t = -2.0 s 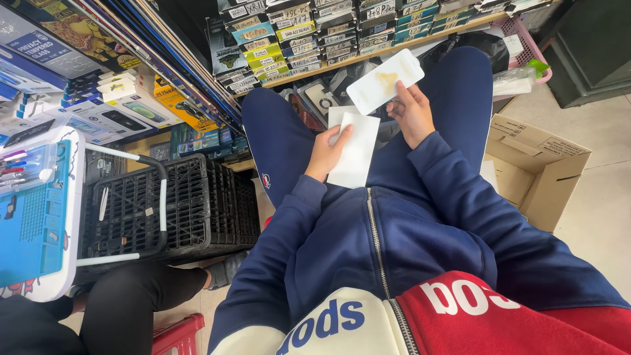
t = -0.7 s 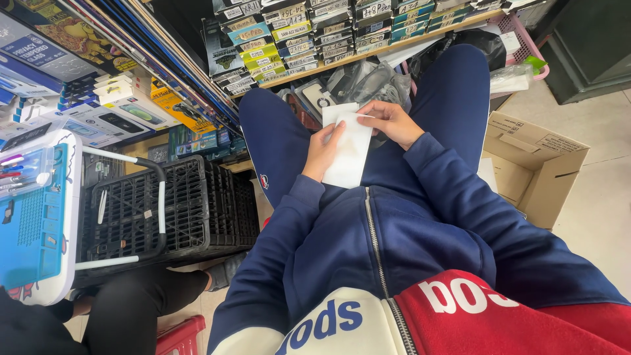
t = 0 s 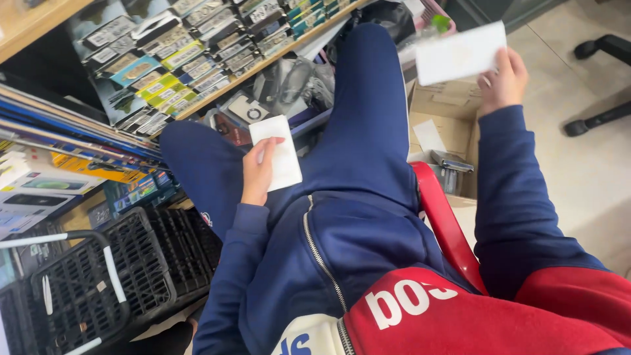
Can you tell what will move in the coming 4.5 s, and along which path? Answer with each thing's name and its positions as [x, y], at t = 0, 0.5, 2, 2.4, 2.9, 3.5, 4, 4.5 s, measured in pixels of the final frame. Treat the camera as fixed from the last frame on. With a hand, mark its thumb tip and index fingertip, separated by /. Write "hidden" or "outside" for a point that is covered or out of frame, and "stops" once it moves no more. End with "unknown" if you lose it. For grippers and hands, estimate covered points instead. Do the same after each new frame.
screen protector with gold logo: [460, 54] [449, 150] hidden hidden hidden hidden hidden hidden
screen protector with gold logo: hidden hidden hidden [283, 140] [285, 141] [287, 147] [287, 118] [301, 83]
left hand: [272, 139]/[285, 143] [274, 138]/[284, 139] [279, 140]/[270, 126] [270, 137]/[261, 127] [271, 136]/[275, 136] [277, 139]/[278, 139] [279, 138]/[280, 143] [270, 135]/[276, 138]
right hand: [497, 52]/[496, 52] [473, 143]/[476, 144] [291, 100]/[289, 98] [288, 104]/[285, 98] [287, 96]/[284, 99] [288, 108]/[287, 116] [284, 95]/[288, 100] [314, 67]/[310, 75]

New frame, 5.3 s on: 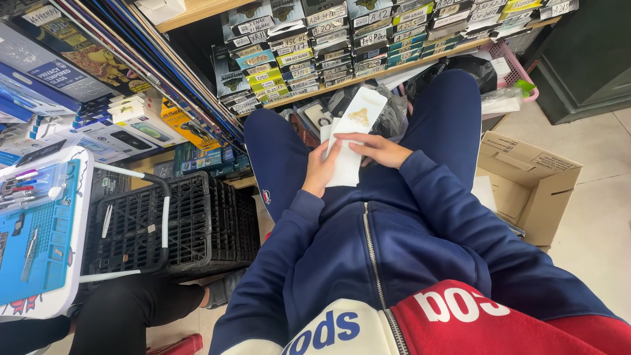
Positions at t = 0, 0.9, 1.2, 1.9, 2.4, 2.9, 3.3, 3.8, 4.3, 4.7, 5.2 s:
right hand: [350, 140]/[340, 135] [373, 114]/[375, 93] [348, 141]/[338, 134] [352, 146]/[342, 144] [374, 112]/[375, 94] [351, 149]/[341, 146] [375, 113]/[373, 103] [368, 117]/[368, 99] [358, 129]/[356, 107] [348, 148]/[339, 129] [364, 123]/[367, 100]

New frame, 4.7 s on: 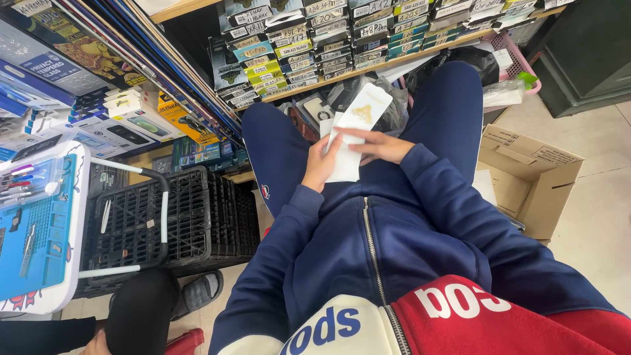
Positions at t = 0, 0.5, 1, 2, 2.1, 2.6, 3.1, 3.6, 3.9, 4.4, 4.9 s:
screen protector with gold logo: [361, 115] [361, 115] [358, 113] [360, 114] [360, 114] [363, 118] [364, 118] [359, 114] [359, 113] [346, 110] [356, 113]
left hand: [348, 135]/[348, 132] [347, 134]/[347, 132] [344, 132]/[343, 130] [345, 133]/[346, 130] [346, 132]/[347, 130] [350, 136]/[349, 134] [347, 135]/[347, 133] [344, 133]/[344, 131] [344, 132]/[345, 130] [335, 128]/[335, 126] [342, 132]/[342, 129]
right hand: [348, 142]/[339, 123] [364, 117]/[368, 93] [376, 106]/[379, 85] [352, 134]/[345, 115] [348, 143]/[335, 128] [360, 121]/[359, 102] [369, 113]/[371, 91] [355, 126]/[348, 118] [378, 105]/[383, 84] [350, 145]/[339, 138] [370, 109]/[369, 92]

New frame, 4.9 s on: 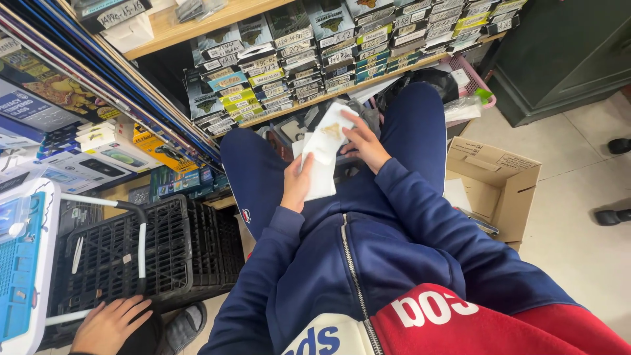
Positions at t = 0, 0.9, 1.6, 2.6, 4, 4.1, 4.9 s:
stack of white paper sleeves: [318, 177] [321, 178] [319, 176] [328, 188] stops
screen protector with gold logo: [330, 134] [336, 141] [333, 136] [340, 147] [343, 160] [343, 161] [348, 161]
left hand: [317, 153]/[317, 150] [322, 156]/[323, 154] [321, 154]/[321, 152] [329, 156]/[331, 161] [329, 160]/[330, 173] stops
right hand: [343, 129]/[341, 113] [345, 128]/[350, 109] [351, 121]/[357, 114] [343, 125]/[339, 138] [336, 143]/[356, 133] [344, 130]/[359, 134] [350, 124]/[353, 136]

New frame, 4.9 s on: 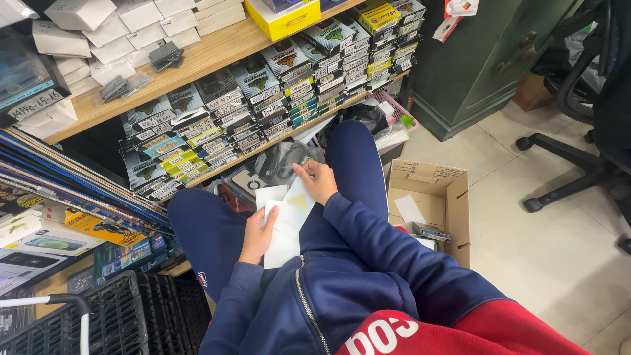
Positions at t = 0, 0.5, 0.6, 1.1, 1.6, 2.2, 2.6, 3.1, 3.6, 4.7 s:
stack of white paper sleeves: [280, 233] [278, 232] [278, 232] [275, 228] [275, 231] [276, 227] [276, 227] [276, 230] [273, 229] [271, 221]
screen protector with gold logo: [298, 200] [290, 198] [288, 198] [279, 190] [281, 191] [294, 156] [291, 159] [287, 172] [285, 185] [281, 204]
left hand: [278, 204]/[281, 216] [274, 203]/[279, 212] [273, 203]/[278, 211] [265, 201]/[272, 208] [267, 201]/[274, 208] [275, 204]/[276, 206] [272, 203]/[276, 207] [272, 203]/[278, 211] [273, 204]/[280, 210] [264, 200]/[277, 204]
right hand: [293, 165]/[298, 176] [293, 165]/[293, 169] [296, 162]/[292, 167] [273, 217]/[273, 181] [286, 172]/[287, 188] [306, 155]/[303, 163] [301, 154]/[295, 160] [293, 161]/[289, 167] [287, 173]/[287, 175] [290, 177]/[290, 166]

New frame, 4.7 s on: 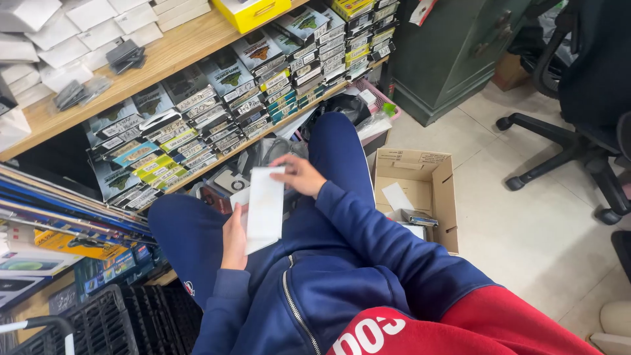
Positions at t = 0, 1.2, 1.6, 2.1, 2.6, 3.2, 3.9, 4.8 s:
stack of white paper sleeves: [254, 223] [260, 217] [258, 219] [256, 220] [256, 222] [255, 218] [265, 214] [263, 218]
screen protector with gold logo: [265, 203] [422, 212] [408, 231] hidden hidden hidden hidden hidden
left hand: [245, 202]/[260, 204] [257, 204]/[266, 201] [254, 206]/[263, 203] [253, 208]/[264, 204] [249, 212]/[258, 202] [257, 212]/[248, 199] [256, 209]/[256, 206] [268, 214]/[262, 218]
right hand: [272, 175]/[271, 164] [439, 210]/[442, 207] [418, 233]/[423, 229] [408, 232]/[422, 224] [372, 160]/[374, 157] [268, 178]/[266, 176] [271, 172]/[270, 180] [270, 180]/[269, 178]

